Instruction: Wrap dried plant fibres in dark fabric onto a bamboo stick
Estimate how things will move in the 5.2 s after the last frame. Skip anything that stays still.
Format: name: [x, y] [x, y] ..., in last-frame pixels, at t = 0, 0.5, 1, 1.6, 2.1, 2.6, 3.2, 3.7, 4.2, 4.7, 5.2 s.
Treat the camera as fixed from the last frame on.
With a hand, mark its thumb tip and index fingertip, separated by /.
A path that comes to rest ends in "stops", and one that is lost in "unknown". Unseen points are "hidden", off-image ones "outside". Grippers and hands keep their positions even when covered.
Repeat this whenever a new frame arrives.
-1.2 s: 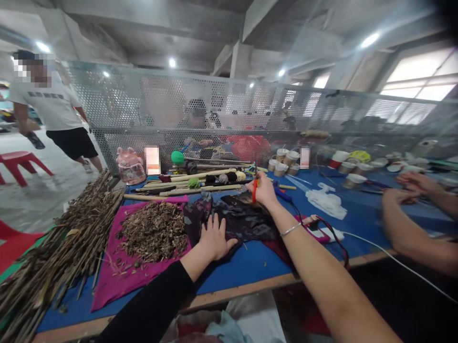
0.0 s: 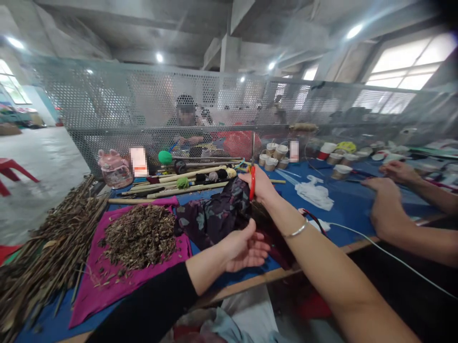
scissors with red and yellow handles: [253, 171] [270, 188] [262, 207] [271, 224] [271, 224] [271, 224] [271, 224] [271, 224] [271, 224] [251, 217] [255, 223]
dark floral fabric: [218, 215] [228, 204] [226, 223] [228, 232] [216, 209] [216, 210] [216, 213] [208, 216] [209, 218] [201, 217] [210, 229]
left hand: [248, 213]/[261, 232] [198, 194]/[214, 191] [221, 196]/[219, 211] [205, 195]/[225, 197] [217, 219]/[227, 221] unknown
right hand: [237, 172]/[247, 172] [255, 185]/[264, 189] [255, 210]/[259, 208] [236, 227]/[227, 215] [246, 193]/[236, 192] [243, 179]/[229, 178] [220, 197]/[216, 197] [229, 186]/[228, 188] [242, 203]/[240, 207] [256, 222]/[255, 209] [246, 225]/[250, 216]

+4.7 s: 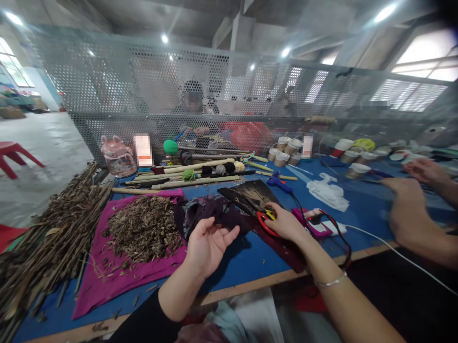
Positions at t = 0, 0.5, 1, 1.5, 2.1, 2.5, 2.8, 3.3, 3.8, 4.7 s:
scissors with red and yellow handles: [263, 214] [275, 225] [248, 212] [274, 221] [248, 225] [257, 182] [279, 189] [257, 289] [255, 273] [257, 279]
dark floral fabric: [213, 213] [221, 227] [220, 234] [226, 235] [222, 241] [224, 221] [213, 218] [206, 216] [211, 223] [211, 221]
left hand: [215, 219]/[217, 219] [234, 232]/[238, 226] [239, 258]/[253, 249] [209, 212]/[215, 205] [219, 204]/[223, 203] [236, 225]/[238, 221] [218, 210]/[220, 211] [229, 224]/[223, 218] [236, 236]/[233, 227] [236, 230]/[230, 219]
right hand: [267, 220]/[266, 206] [262, 225]/[264, 214] [242, 219]/[236, 209] [250, 229]/[258, 209] [231, 233]/[236, 213] [238, 185]/[246, 172] [264, 185]/[262, 185] [264, 301]/[245, 298] [261, 268]/[240, 269] [257, 277]/[248, 295]

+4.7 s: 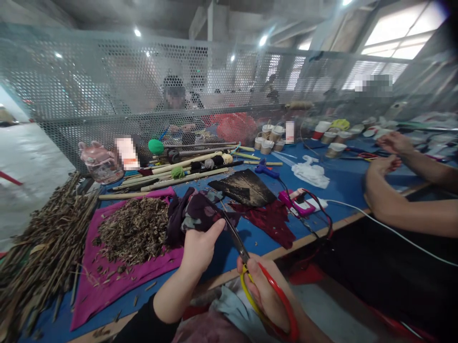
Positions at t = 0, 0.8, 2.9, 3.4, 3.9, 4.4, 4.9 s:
scissors with red and yellow handles: [246, 259] [247, 257] [240, 246] [237, 240] [240, 242] [241, 243] [244, 241]
dark floral fabric: [200, 213] [203, 215] [200, 220] [197, 221] [197, 226] [199, 226] [209, 226]
left hand: [224, 219]/[218, 209] [230, 225]/[225, 219] [236, 243]/[237, 238] [229, 241]/[231, 234] [223, 246]/[227, 234] [181, 206]/[183, 217] [209, 189]/[205, 198]
right hand: [246, 257]/[241, 276] [263, 257]/[236, 266] [261, 245]/[245, 275] [255, 232]/[234, 260] [254, 223]/[230, 256] [263, 243]/[233, 253] [264, 247]/[233, 252]

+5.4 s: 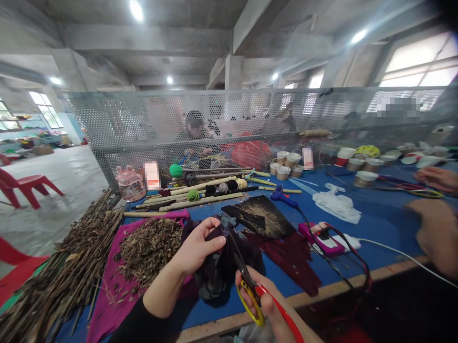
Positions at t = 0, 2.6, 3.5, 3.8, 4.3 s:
scissors with red and yellow handles: [247, 278] [282, 239] [273, 224] stops
dark floral fabric: [218, 259] [227, 151] [207, 131] [204, 130] [198, 128]
thin dried twig: hidden [243, 248] [178, 258] hidden hidden
left hand: [228, 238]/[223, 231] [210, 82]/[224, 87] [181, 57]/[199, 64] unknown
right hand: [274, 295]/[239, 289] [279, 232]/[285, 231] [177, 233]/[181, 239] unknown

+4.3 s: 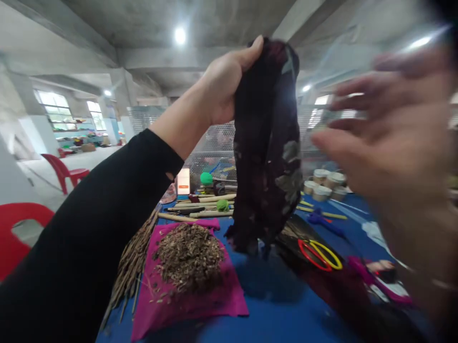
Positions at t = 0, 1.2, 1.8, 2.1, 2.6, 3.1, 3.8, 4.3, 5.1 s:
scissors with red and yellow handles: [312, 250] [312, 250] [312, 250] [321, 261] [320, 249] [323, 246] stops
dark floral fabric: [266, 148] [281, 259] [272, 246] [273, 243] [270, 244] [270, 200] [300, 208] [277, 260] [273, 275]
left hand: [261, 40]/[290, 63] [274, 300]/[278, 302] [249, 227]/[242, 237] [253, 251]/[248, 239] [247, 271]/[252, 274] [245, 184]/[245, 186] [253, 194]/[252, 193] [245, 225]/[246, 227] [240, 222]/[240, 223]
right hand: [320, 146]/[325, 92] outside/[360, 330] [299, 229]/[292, 220] [314, 251]/[309, 244] [328, 248]/[321, 242] [305, 202]/[300, 203] [331, 191]/[324, 193] [247, 306]/[248, 292] [282, 243]/[283, 238]

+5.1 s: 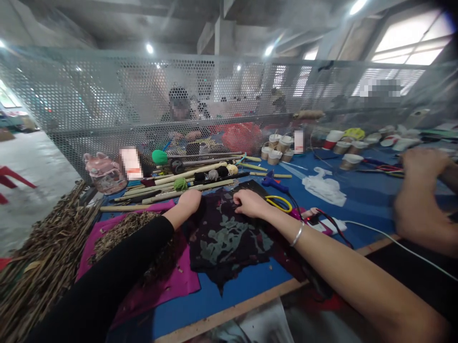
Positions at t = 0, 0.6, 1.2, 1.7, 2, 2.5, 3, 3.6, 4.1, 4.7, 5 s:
dark floral fabric: [229, 240] [228, 236] [227, 236] [225, 225] stops
magenta cloth: [136, 267] [136, 267] [136, 267] [136, 267] [136, 267] [141, 269] [153, 262] [148, 255] [153, 251] stops
pile of dried plant fibres: [131, 243] [131, 243] [131, 243] [130, 253] [123, 255] [141, 250] [151, 250] [146, 249] [153, 247] [149, 246] [149, 246]
pale bamboo stick: [130, 208] [130, 208] [130, 208] [130, 208] [130, 208] [130, 208] [130, 208] [161, 172] [190, 168] [186, 171] [186, 170]
left hand: [197, 199]/[198, 199] [196, 196]/[196, 197] [226, 234]/[216, 214] [110, 219]/[120, 220] [95, 220]/[111, 214] [91, 244]/[101, 237] [128, 209]/[133, 210] [144, 185]/[150, 183] [166, 183]/[171, 176] [116, 222]/[123, 218] [135, 200]/[139, 197]
right hand: [236, 211]/[237, 206] [239, 205]/[239, 204] [215, 192]/[219, 190] [141, 216]/[144, 212] [127, 235]/[130, 213] [149, 202]/[149, 198] [159, 210]/[162, 205] [172, 221]/[173, 214] [180, 271]/[181, 259] [185, 209]/[186, 209] [194, 169]/[191, 170]

